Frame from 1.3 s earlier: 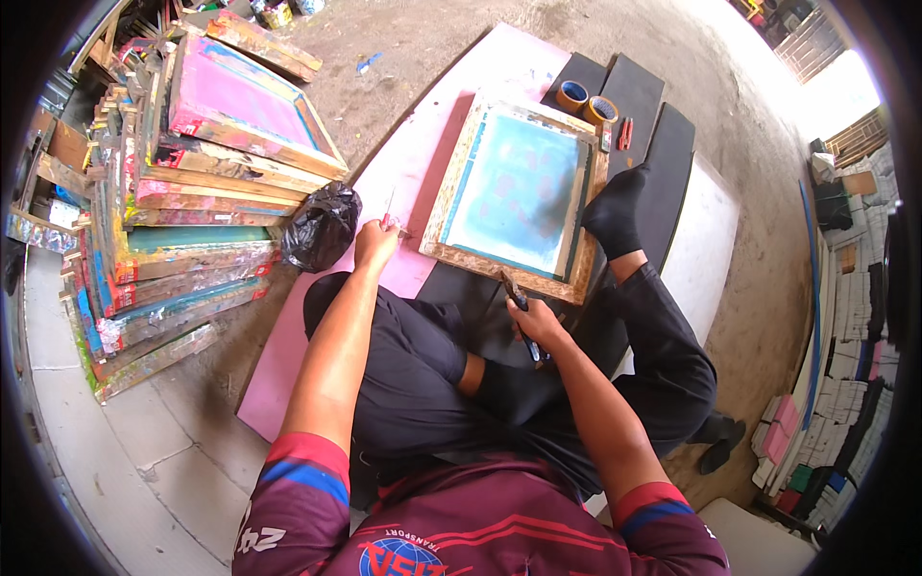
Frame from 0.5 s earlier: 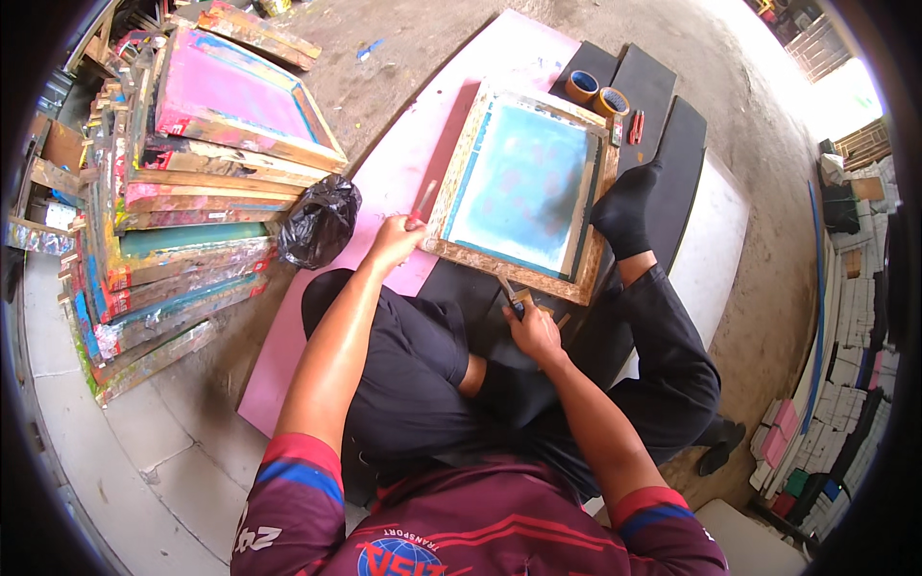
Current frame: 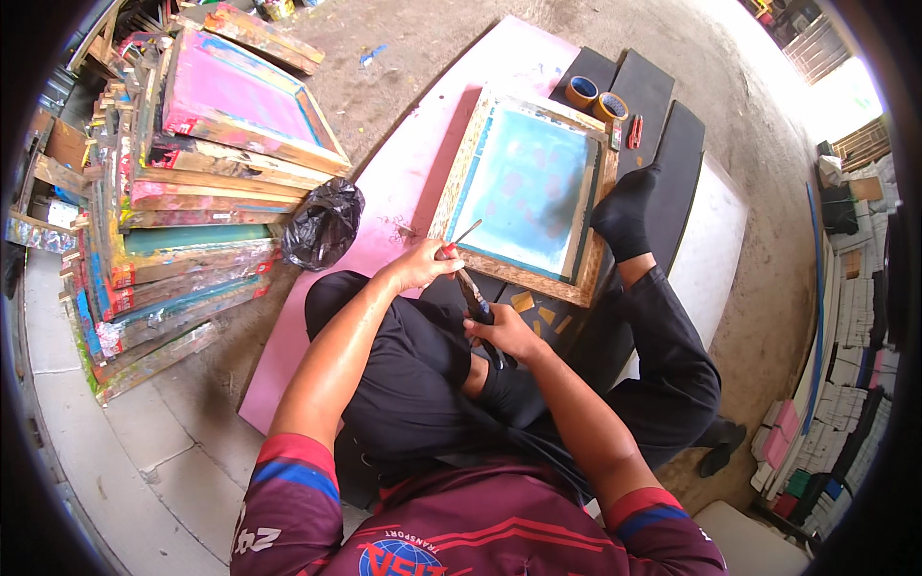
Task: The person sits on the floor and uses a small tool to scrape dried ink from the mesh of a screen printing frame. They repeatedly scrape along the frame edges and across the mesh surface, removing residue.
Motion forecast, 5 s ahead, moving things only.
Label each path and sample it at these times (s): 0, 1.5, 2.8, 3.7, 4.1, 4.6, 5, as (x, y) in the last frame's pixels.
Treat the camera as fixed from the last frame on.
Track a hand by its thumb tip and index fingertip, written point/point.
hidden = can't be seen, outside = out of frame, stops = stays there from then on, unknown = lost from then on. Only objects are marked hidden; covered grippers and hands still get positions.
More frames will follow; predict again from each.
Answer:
red-handled screwdriver: (452, 248) (397, 219) (408, 217) (385, 219) (385, 211) (437, 240) (442, 237)
dark-handled pliers: (480, 308) (513, 302) (503, 309) (523, 310) (519, 307) (473, 299) (472, 300)
left hand: (462, 263)/(454, 268) (400, 230)/(389, 232) (421, 226)/(415, 237) (397, 225)/(384, 233) (401, 216)/(383, 223) (452, 254)/(446, 258) (453, 253)/(447, 255)
right hand: (466, 319)/(470, 327) (503, 301)/(514, 316) (495, 315)/(491, 313) (511, 315)/(514, 317) (511, 314)/(520, 309) (462, 309)/(469, 311) (460, 308)/(465, 313)

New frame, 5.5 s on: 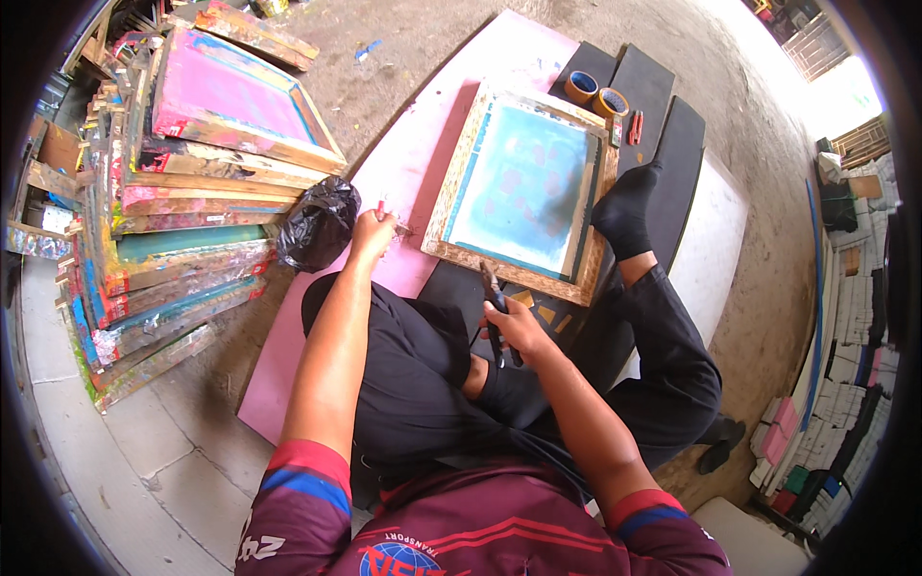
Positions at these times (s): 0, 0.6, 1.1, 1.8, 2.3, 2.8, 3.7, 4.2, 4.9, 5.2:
red-handled screwdriver: (382, 207) (378, 208) (380, 209) (440, 242) (431, 225) (426, 227) (412, 224) (431, 233) (380, 209) (397, 212)
dark-handled pliers: (494, 302) (513, 304) (509, 301) (480, 299) (495, 311) (503, 305) (483, 300) (476, 299) (510, 301) (513, 299)
left hand: (396, 212)/(391, 226) (391, 212)/(385, 226) (393, 213)/(384, 226) (453, 256)/(450, 259) (445, 238)/(441, 241) (441, 242)/(437, 242) (431, 232)/(424, 240) (442, 248)/(434, 253) (398, 208)/(387, 228) (413, 214)/(399, 234)
right hand: (482, 303)/(483, 310) (497, 300)/(505, 313) (502, 306)/(515, 307) (467, 307)/(476, 315) (501, 302)/(477, 304) (498, 301)/(486, 310) (483, 310)/(494, 302) (467, 307)/(476, 306) (503, 299)/(504, 308) (504, 301)/(516, 312)

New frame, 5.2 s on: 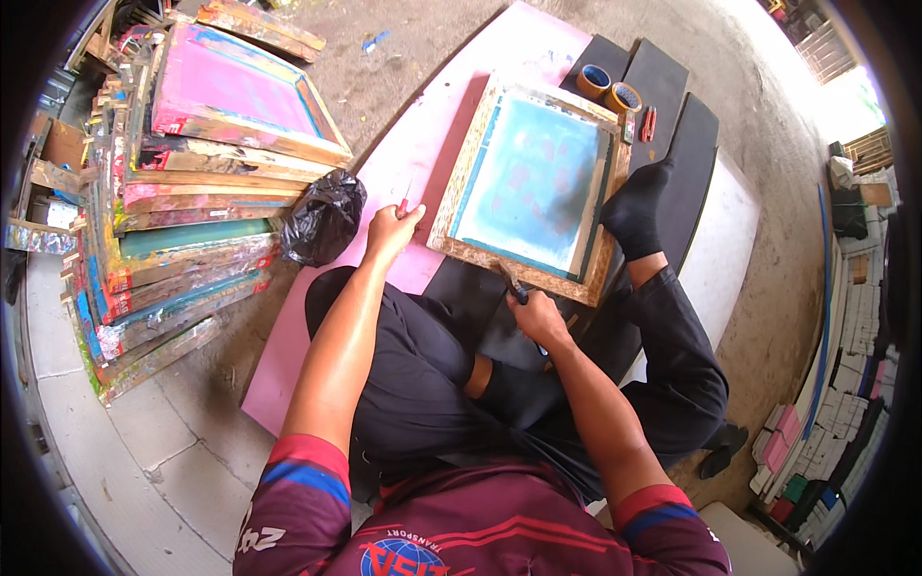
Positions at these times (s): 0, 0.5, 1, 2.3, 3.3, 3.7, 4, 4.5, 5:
red-handled screwdriver: (403, 206) (434, 228) (442, 228) (452, 235) (436, 224) (389, 206) stops
dark-handled pliers: (520, 297) (513, 297) (521, 299) (521, 299) (474, 295) (436, 258) (439, 256) (469, 275) (528, 309)
left hand: (420, 208)/(406, 228) (448, 240)/(439, 248) (453, 241)/(445, 249) (462, 249)/(450, 255) (449, 235)/(448, 241) (403, 215)/(407, 225) (408, 216)/(408, 222) (404, 210)/(407, 212) (407, 213)/(412, 212)
right hand: (510, 298)/(523, 310) (506, 300)/(522, 305) (506, 296)/(519, 312) (505, 296)/(520, 314) (464, 301)/(462, 302) (426, 267)/(423, 262) (431, 267)/(434, 264) (458, 293)/(457, 285) (521, 315)/(519, 317)

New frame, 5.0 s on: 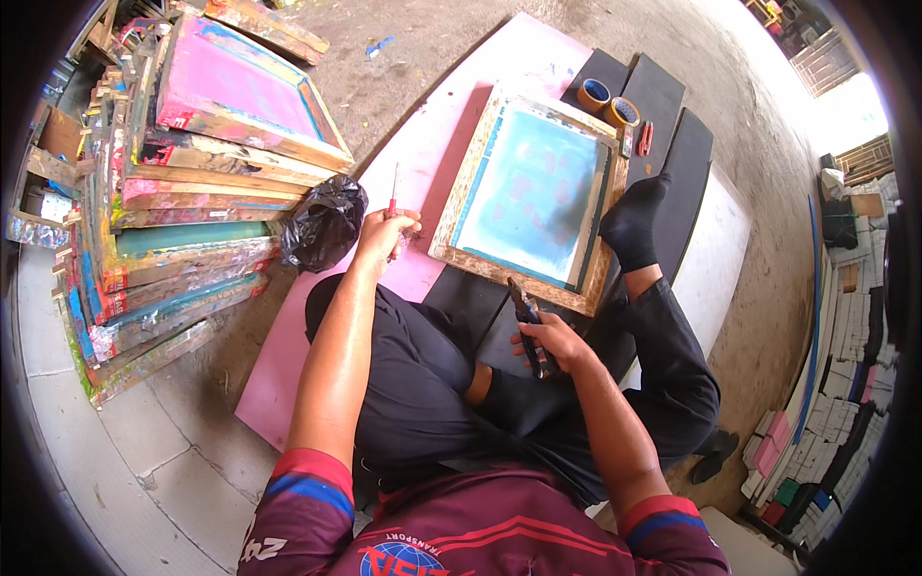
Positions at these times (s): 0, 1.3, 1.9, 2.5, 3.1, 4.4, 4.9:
red-handled screwdriver: (393, 207) (407, 212) (441, 238) (395, 211) (383, 209) (391, 213) (443, 241)
dark-handled pliers: (527, 318) (513, 305) (479, 299) (491, 297) (519, 313) (516, 307) (483, 296)
left hand: (410, 221)/(415, 220) (425, 220)/(424, 225) (457, 253)/(454, 257) (411, 220)/(409, 227) (398, 219)/(397, 225) (413, 216)/(406, 231) (457, 256)/(456, 259)
right hand: (520, 324)/(518, 327) (507, 314)/(519, 310) (469, 307)/(476, 313) (484, 297)/(480, 303) (515, 307)/(509, 314) (506, 310)/(518, 315) (474, 307)/(486, 321)

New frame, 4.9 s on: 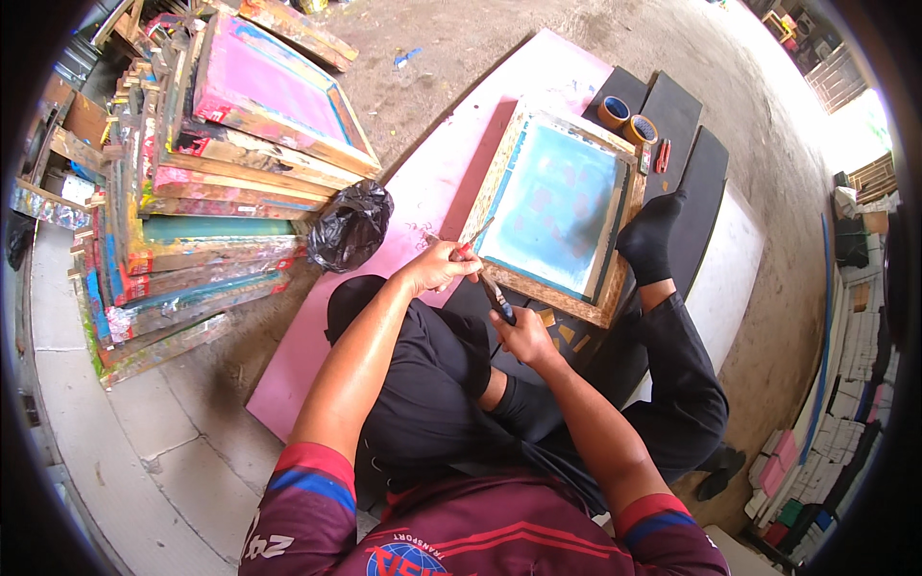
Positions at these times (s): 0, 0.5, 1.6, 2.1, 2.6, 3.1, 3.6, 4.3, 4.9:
red-handled screwdriver: (465, 249) (454, 238) (412, 223) (452, 244) (465, 250) (412, 216) (416, 216) (422, 220) (425, 218)
dark-handled pliers: (501, 304) (512, 314) (529, 315) (507, 310) (493, 307) (516, 333) (509, 327) (493, 328) (517, 322)
left hand: (479, 264)/(478, 267) (469, 246)/(464, 251) (418, 233)/(407, 240) (471, 253)/(467, 259) (474, 267)/(467, 272) (428, 223)/(425, 235) (432, 223)/(428, 234) (438, 226)/(432, 240) (439, 226)/(433, 237)
right hand: (492, 314)/(503, 329) (508, 316)/(502, 325) (517, 314)/(523, 336) (498, 315)/(510, 325) (486, 318)/(496, 330) (509, 328)/(505, 343) (503, 319)/(500, 334) (489, 305)/(485, 319) (507, 330)/(519, 333)

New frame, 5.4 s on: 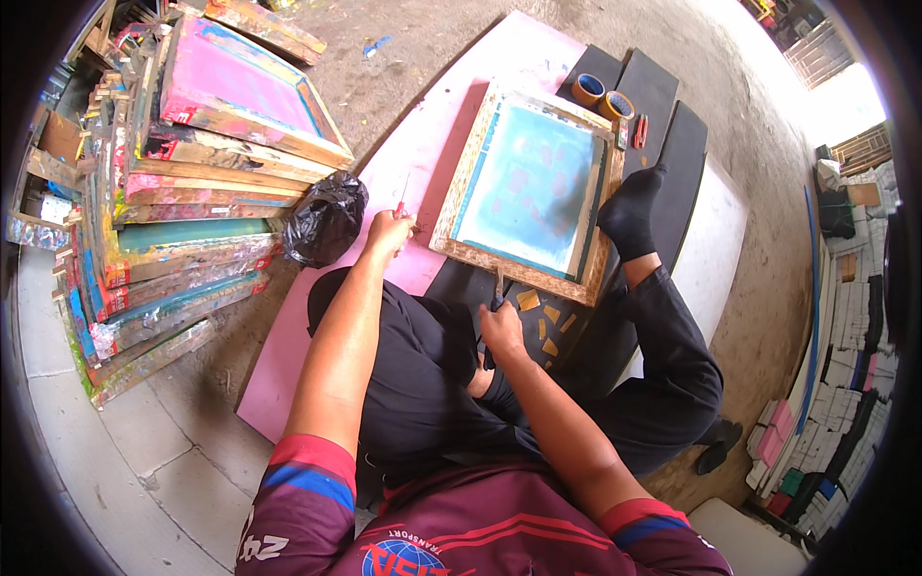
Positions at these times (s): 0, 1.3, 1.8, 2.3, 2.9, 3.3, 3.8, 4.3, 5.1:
red-handled screwdriver: (401, 207) (397, 211) (396, 212) (435, 229) (430, 225) (407, 207) (402, 211) (384, 209) (455, 243)
dark-handled pliers: (496, 304) (516, 299) (518, 296) (508, 299) (498, 302) (514, 305) (518, 297) (516, 296) (492, 294)
left hand: (414, 217)/(408, 228) (411, 212)/(400, 232) (412, 213)/(402, 232) (452, 237)/(449, 241) (446, 229)/(439, 236) (420, 212)/(413, 224) (411, 218)/(401, 227) (397, 213)/(383, 221) (468, 261)/(462, 265)
right hand: (483, 306)/(492, 312) (506, 305)/(518, 296) (516, 301)/(528, 301) (500, 306)/(509, 297) (488, 305)/(493, 311) (504, 303)/(509, 313) (508, 299)/(525, 306) (511, 299)/(527, 302) (487, 304)/(501, 296)

